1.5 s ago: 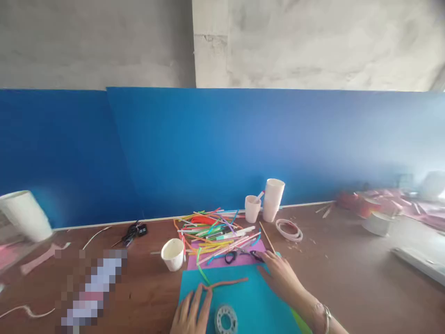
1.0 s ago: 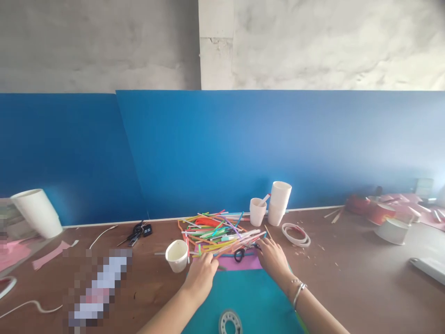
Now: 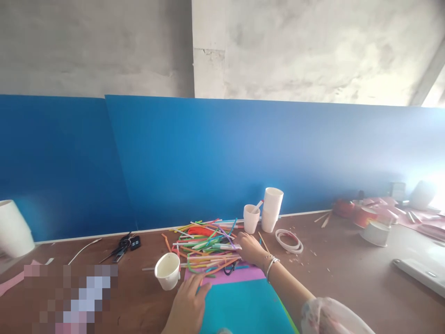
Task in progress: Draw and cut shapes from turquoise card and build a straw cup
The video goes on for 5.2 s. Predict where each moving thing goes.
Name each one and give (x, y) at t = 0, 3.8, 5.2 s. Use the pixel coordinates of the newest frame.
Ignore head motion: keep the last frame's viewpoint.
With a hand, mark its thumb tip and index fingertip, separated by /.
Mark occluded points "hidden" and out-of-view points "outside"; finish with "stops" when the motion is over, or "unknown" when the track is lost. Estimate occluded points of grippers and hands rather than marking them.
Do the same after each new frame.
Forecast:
clear tape roll: (224, 331) (203, 320) (199, 331)
left hand: (198, 297)/(212, 286) outside/(201, 294) outside/(196, 304)

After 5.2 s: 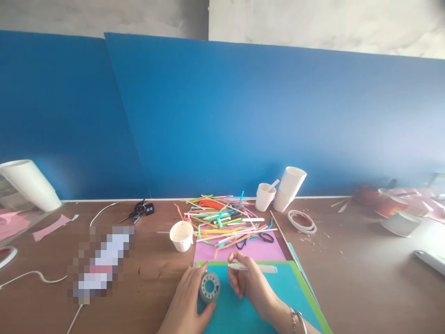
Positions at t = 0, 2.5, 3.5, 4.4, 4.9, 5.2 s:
white marker with purple end: hidden (222, 213) (231, 211) (235, 237) (238, 254) (235, 261)
white marker: (253, 267) (237, 208) (249, 207) (247, 216) stops
left hand: (204, 300)/(208, 266) (223, 223)/(218, 222) (230, 218)/(228, 221) (234, 229)/(236, 230) (214, 310)/(208, 274) (207, 299)/(207, 275)
right hand: (239, 253)/(230, 261) (227, 206)/(227, 205) (244, 204)/(246, 213) (232, 219)/(235, 232) (231, 246)/(225, 253) (229, 254)/(227, 263)

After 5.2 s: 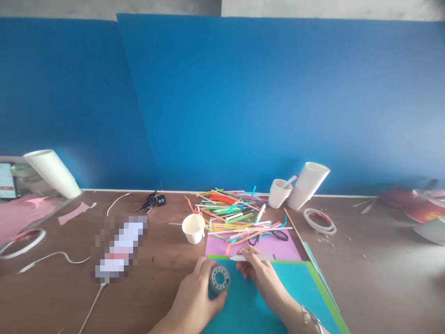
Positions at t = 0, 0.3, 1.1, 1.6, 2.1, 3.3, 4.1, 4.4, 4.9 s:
clear tape roll: (220, 278) (220, 276) (221, 271) (221, 270) hidden (221, 270) stops
white marker with purple end: (249, 258) (248, 257) (238, 237) (222, 240) (207, 244) (224, 241) (251, 274) (252, 290) (243, 273)
right hand: (243, 250)/(240, 259) (239, 250)/(240, 261) (227, 236)/(234, 243) (216, 239)/(220, 244) (207, 246)/(209, 246) (222, 242)/(223, 246) (241, 266)/(243, 277) (243, 281)/(243, 291) (241, 285)/(231, 264)

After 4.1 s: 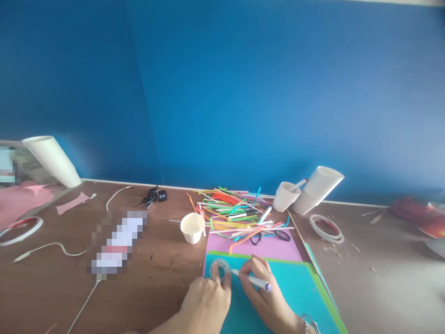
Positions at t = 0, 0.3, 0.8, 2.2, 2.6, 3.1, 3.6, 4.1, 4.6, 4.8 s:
white marker with purple end: (253, 280) (254, 297) (245, 279) (207, 312) (194, 297) (194, 294) (207, 314) (242, 308) (250, 284) (252, 277)
left hand: (218, 288)/(228, 273) (215, 289)/(227, 271) (211, 287)/(224, 271) (230, 286)/(216, 271) (229, 287)/(216, 272) stops
right hand: (243, 271)/(245, 283) (244, 287)/(244, 297) (242, 291)/(233, 268) (209, 327)/(199, 332) (204, 306)/(194, 299) (204, 302)/(195, 290) (218, 328)/(205, 312) (231, 311)/(235, 326) (240, 291)/(245, 302) (244, 282)/(248, 293)

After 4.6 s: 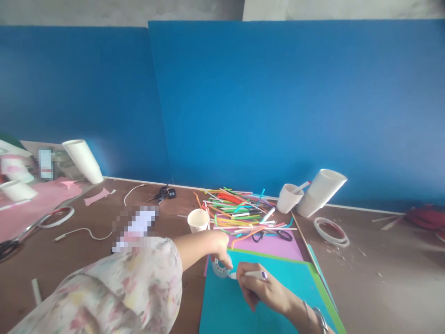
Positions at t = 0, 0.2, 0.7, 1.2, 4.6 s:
clear tape roll: (222, 266) (222, 266) (222, 266) (225, 262) (179, 256)
white marker with purple end: (249, 275) (252, 268) (256, 263) (269, 257) (237, 230)
left hand: (229, 276)/(218, 264) (228, 276)/(217, 264) (229, 274)/(217, 263) (229, 275)/(220, 255) (225, 295)/(231, 290)
right hand: (240, 280)/(243, 289) (244, 272)/(247, 282) (248, 262)/(250, 270) (257, 248)/(245, 248) (231, 239)/(238, 250)

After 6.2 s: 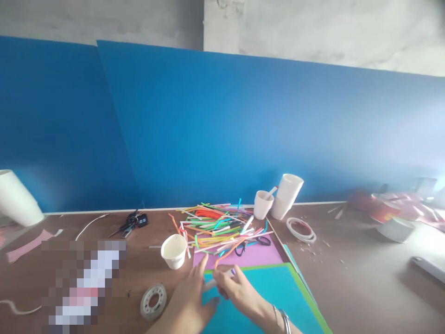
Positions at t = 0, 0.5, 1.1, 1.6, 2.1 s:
white marker with purple end: (219, 279) (195, 269) stops
left hand: (208, 296)/(208, 255) (176, 282)/(189, 259) (182, 276)/(194, 259) (209, 285)/(217, 274) (205, 281)/(213, 275)
right hand: (213, 269)/(218, 290) (228, 236)/(223, 241) (223, 235)/(223, 236) (270, 194)/(273, 193) (264, 187)/(268, 187)

